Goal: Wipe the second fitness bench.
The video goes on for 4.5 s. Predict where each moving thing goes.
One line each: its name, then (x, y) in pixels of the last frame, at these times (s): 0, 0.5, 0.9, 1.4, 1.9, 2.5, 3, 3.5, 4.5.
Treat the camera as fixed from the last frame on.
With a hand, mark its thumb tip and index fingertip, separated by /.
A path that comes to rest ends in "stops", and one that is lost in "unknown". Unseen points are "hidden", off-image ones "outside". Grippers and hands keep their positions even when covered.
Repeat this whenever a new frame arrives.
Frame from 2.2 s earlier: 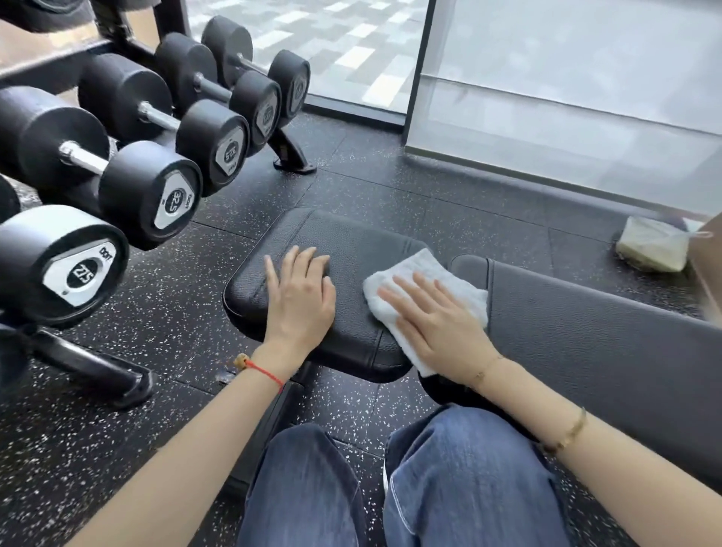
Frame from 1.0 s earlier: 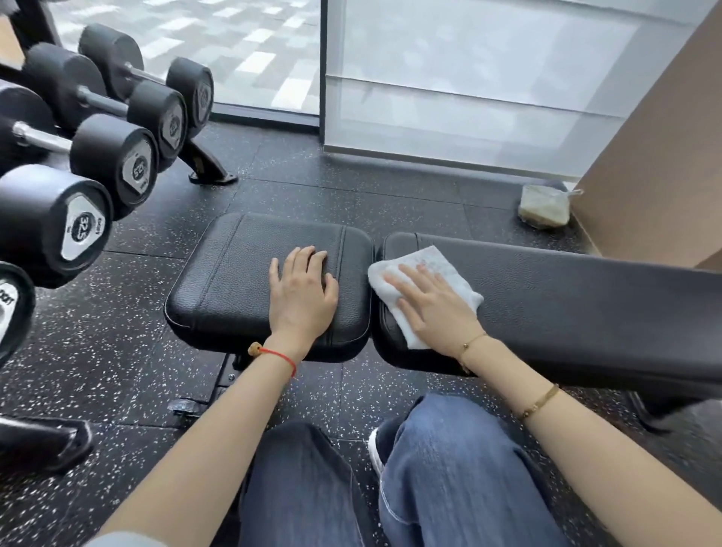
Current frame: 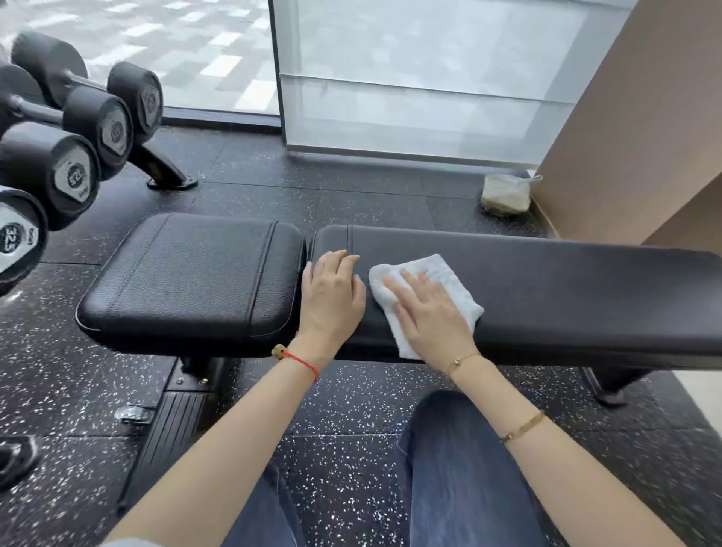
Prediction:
white folded towel: (424, 302) (462, 298) (487, 259) (443, 247) (425, 254) (505, 296) (583, 272) (670, 294) (614, 273)
left hand: (354, 275)/(353, 253) (377, 284)/(373, 267) (378, 288)/(373, 269) (379, 288)/(374, 269) (378, 287)/(374, 269) (406, 281)/(402, 266) (504, 287)/(496, 266) stops
right hand: (400, 304)/(393, 277) (438, 302)/(427, 277) (460, 251)/(456, 238) (419, 238)/(414, 226) (403, 250)/(393, 233) (480, 297)/(469, 276) (560, 262)/(553, 248) (644, 281)/(637, 268) (592, 266)/(580, 249)

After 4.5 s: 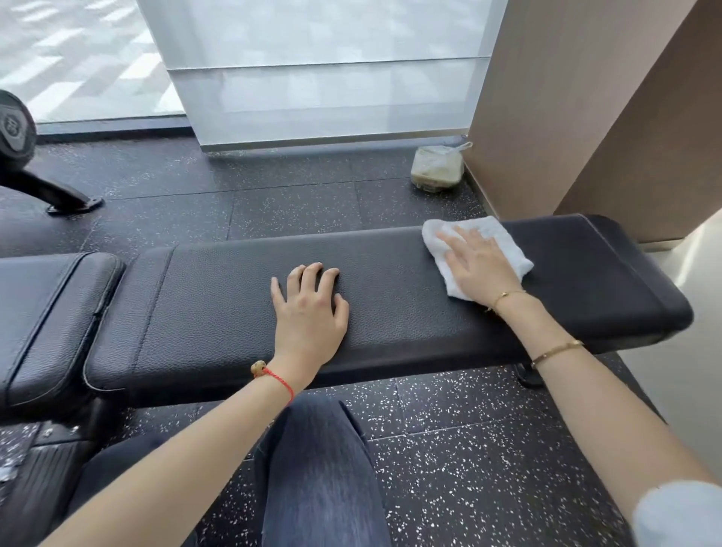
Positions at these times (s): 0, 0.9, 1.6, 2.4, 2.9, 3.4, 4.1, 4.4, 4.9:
white folded towel: (476, 256) (428, 304) (316, 304) (311, 263) (172, 278) (114, 305) (130, 291) (129, 336) (196, 328)
left hand: (335, 297)/(330, 275) (332, 296)/(331, 276) (166, 313)/(170, 292) (159, 311)/(165, 292) (9, 332)/(19, 309) stops
right hand: (450, 252)/(442, 232) (400, 306)/(389, 279) (290, 310)/(280, 283) (275, 259)/(277, 240) (136, 285)/(131, 264) (81, 319)/(70, 294) (88, 301)/(89, 274) (99, 354)/(87, 327) (168, 339)/(156, 312)

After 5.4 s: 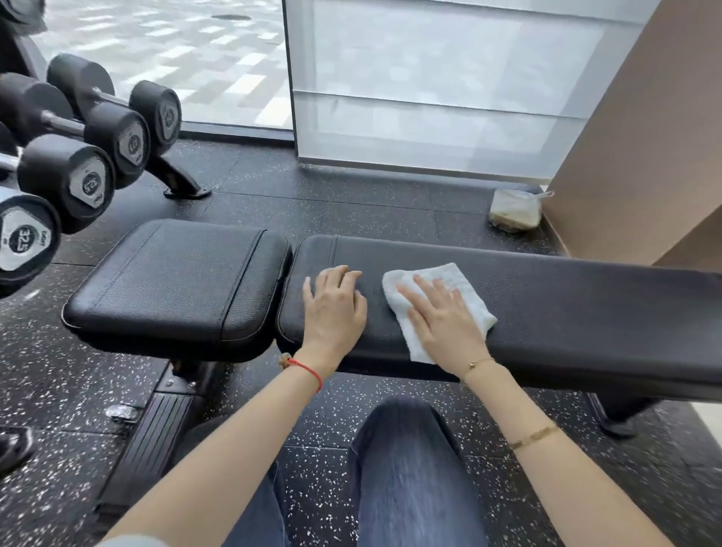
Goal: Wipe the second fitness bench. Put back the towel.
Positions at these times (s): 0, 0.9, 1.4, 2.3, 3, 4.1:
white folded towel: (438, 309) (526, 303) (630, 323) (487, 284) (470, 291) (466, 134)
left hand: (357, 291)/(357, 272) (401, 298)/(401, 281) (446, 304)/(441, 285) (432, 303)/(429, 287) (430, 305)/(428, 288) (349, 81)/(359, 74)
right hand: (413, 308)/(403, 285) (495, 291)/(490, 274) (603, 310)/(593, 293) (463, 280)/(451, 262) (484, 282)/(506, 279) (490, 98)/(469, 131)

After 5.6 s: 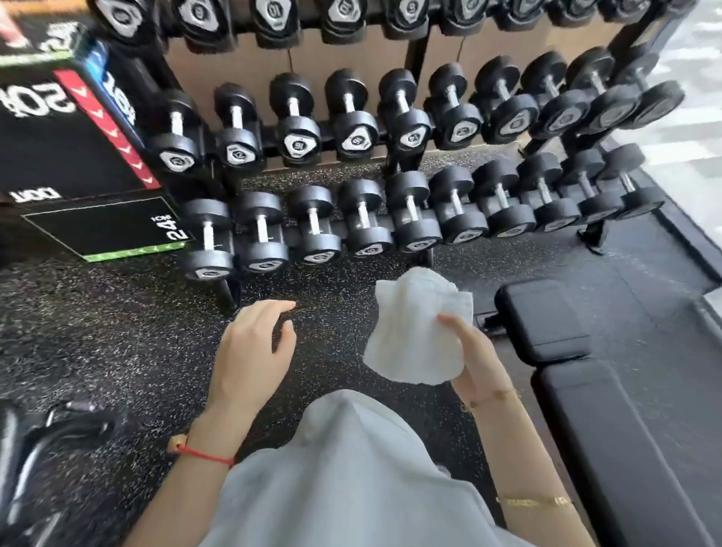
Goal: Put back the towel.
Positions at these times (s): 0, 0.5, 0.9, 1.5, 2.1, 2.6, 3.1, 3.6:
white folded towel: (417, 328) (210, 305) (93, 233) outside outside outside outside outside
left hand: (285, 325)/(292, 307) (55, 353)/(59, 335) outside outside outside outside outside outside
right hand: (436, 315)/(426, 311) (218, 285)/(221, 290) (91, 212)/(104, 223) outside outside outside outside outside

